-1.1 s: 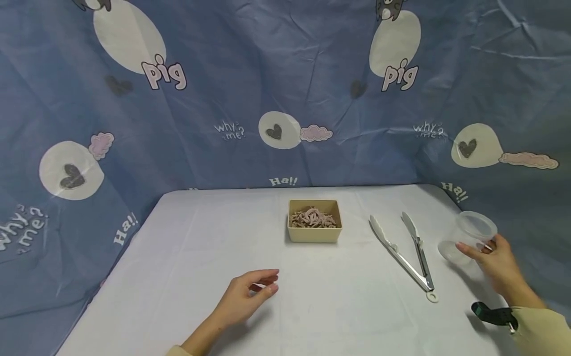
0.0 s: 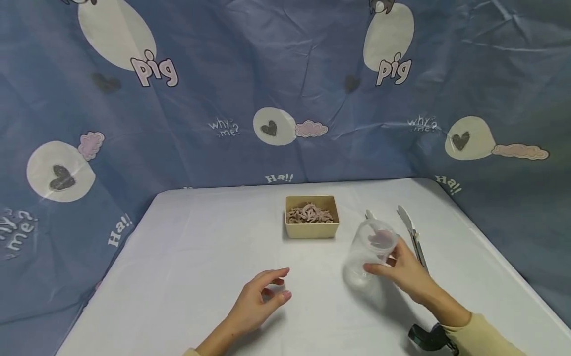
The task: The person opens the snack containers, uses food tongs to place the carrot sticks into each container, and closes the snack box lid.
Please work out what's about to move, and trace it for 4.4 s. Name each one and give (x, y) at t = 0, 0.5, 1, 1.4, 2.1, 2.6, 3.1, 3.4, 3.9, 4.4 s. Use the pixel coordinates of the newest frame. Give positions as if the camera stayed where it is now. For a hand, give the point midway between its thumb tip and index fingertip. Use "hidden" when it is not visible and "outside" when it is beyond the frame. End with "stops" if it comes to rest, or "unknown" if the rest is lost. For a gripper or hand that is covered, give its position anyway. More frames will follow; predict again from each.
clear plastic jar: (368, 255) (308, 277) (295, 283) (294, 283) (294, 285) (294, 284) (294, 288) (296, 285) stops
round clear plastic lid: (377, 236) (310, 262) (295, 271) (295, 271) (296, 273) (296, 274) (295, 277) (297, 274) (296, 277) (296, 272)
left hand: (284, 280) (281, 280) (283, 277) (289, 276) (292, 280) (292, 280) (294, 285) (295, 282) (294, 287) (293, 279)
right hand: (364, 248) (303, 274) (290, 282) (297, 273) (282, 274) (281, 279) (285, 278) (285, 274) (283, 278) (283, 271)

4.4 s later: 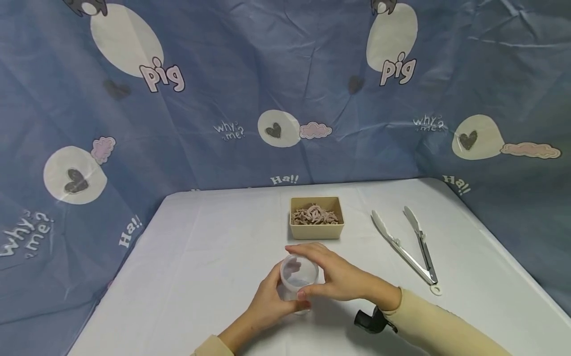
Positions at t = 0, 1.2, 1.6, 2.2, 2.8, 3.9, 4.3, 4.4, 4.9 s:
round clear plastic lid: (299, 272) (302, 275) (302, 276) (300, 278) (313, 257) (353, 289) stops
right hand: (287, 271) (282, 275) (282, 276) (281, 279) (299, 254) (360, 265) (407, 246) stops

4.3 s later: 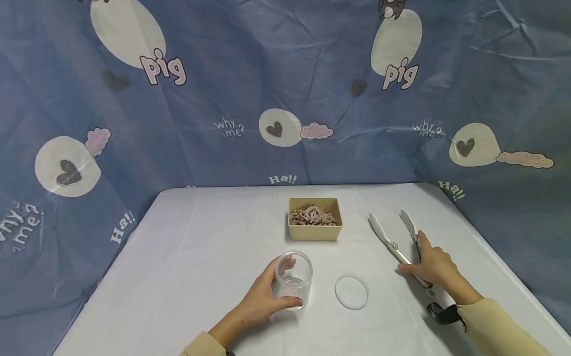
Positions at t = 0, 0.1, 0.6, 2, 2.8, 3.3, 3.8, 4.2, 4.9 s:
metal food tongs: (405, 252) (405, 252) (405, 248) (378, 213) (350, 211) (344, 211) (345, 210) (349, 209) (355, 205)
right hand: (404, 248) (404, 249) (406, 249) (375, 214) (350, 215) (346, 219) (348, 217) (349, 215) (354, 207)

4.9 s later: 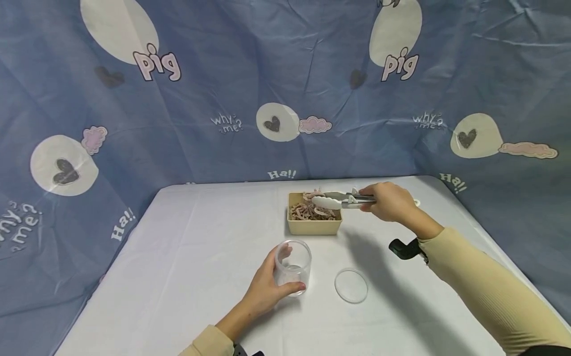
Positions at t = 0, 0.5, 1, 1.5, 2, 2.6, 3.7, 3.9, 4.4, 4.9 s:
clear plastic jar: (293, 267) (292, 264) (292, 264) (292, 264) (292, 264) (291, 258) (291, 254) (289, 252) stops
metal food tongs: (352, 201) (349, 204) (349, 207) (352, 200) (354, 196) (358, 190) (353, 196) (348, 201) (340, 217) (334, 221)
bunch of pinkish-brown snack sticks: (315, 199) (312, 202) (312, 204) (312, 198) (314, 193) (315, 186) (300, 190) (294, 198) (286, 220) (284, 227)
right hand: (353, 202) (350, 206) (349, 208) (353, 203) (356, 197) (359, 193) (356, 198) (352, 202) (343, 216) (338, 221)

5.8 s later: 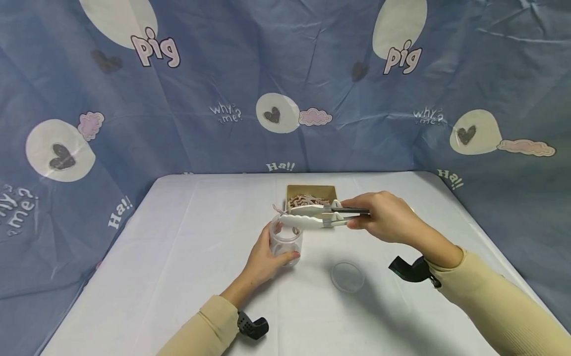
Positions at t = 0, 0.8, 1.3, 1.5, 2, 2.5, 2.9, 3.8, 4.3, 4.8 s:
clear plastic jar: (285, 242) (285, 242) (286, 242) (286, 240) (282, 239) (278, 238) stops
metal food tongs: (335, 215) (335, 214) (338, 211) (343, 199) (343, 197) (335, 199) (333, 198) (336, 193) (343, 190) (349, 186)
bunch of pinkish-brown snack sticks: (285, 219) (283, 223) (285, 249) (285, 249) (282, 249) (279, 247) stops
bunch of pinkish-brown snack sticks: hidden hidden hidden hidden hidden hidden (305, 202) (308, 198) (309, 193) (309, 188)
right hand: (339, 214) (336, 215) (341, 210) (345, 200) (343, 198) (340, 205) (337, 204) (338, 201) (343, 198) (346, 193)

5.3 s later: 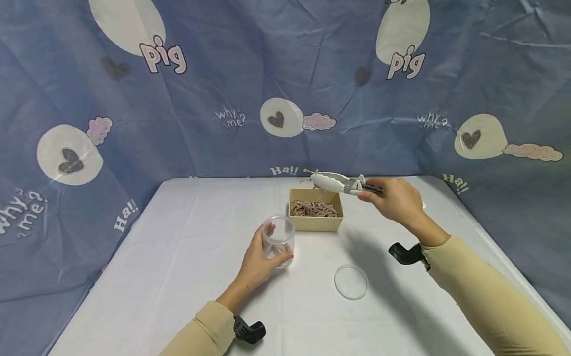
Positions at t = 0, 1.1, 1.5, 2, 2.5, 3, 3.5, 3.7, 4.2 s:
metal food tongs: (359, 186) (338, 194) (328, 204) (324, 212) (324, 217) (324, 218) (332, 208) (338, 202) (343, 204)
bunch of pinkish-brown snack sticks: (315, 181) (284, 192) (276, 205) (275, 218) (276, 225) (276, 228) (279, 248) stops
right hand: (354, 190) (335, 196) (329, 205) (325, 213) (323, 218) (323, 219) (330, 209) (336, 203) (342, 205)

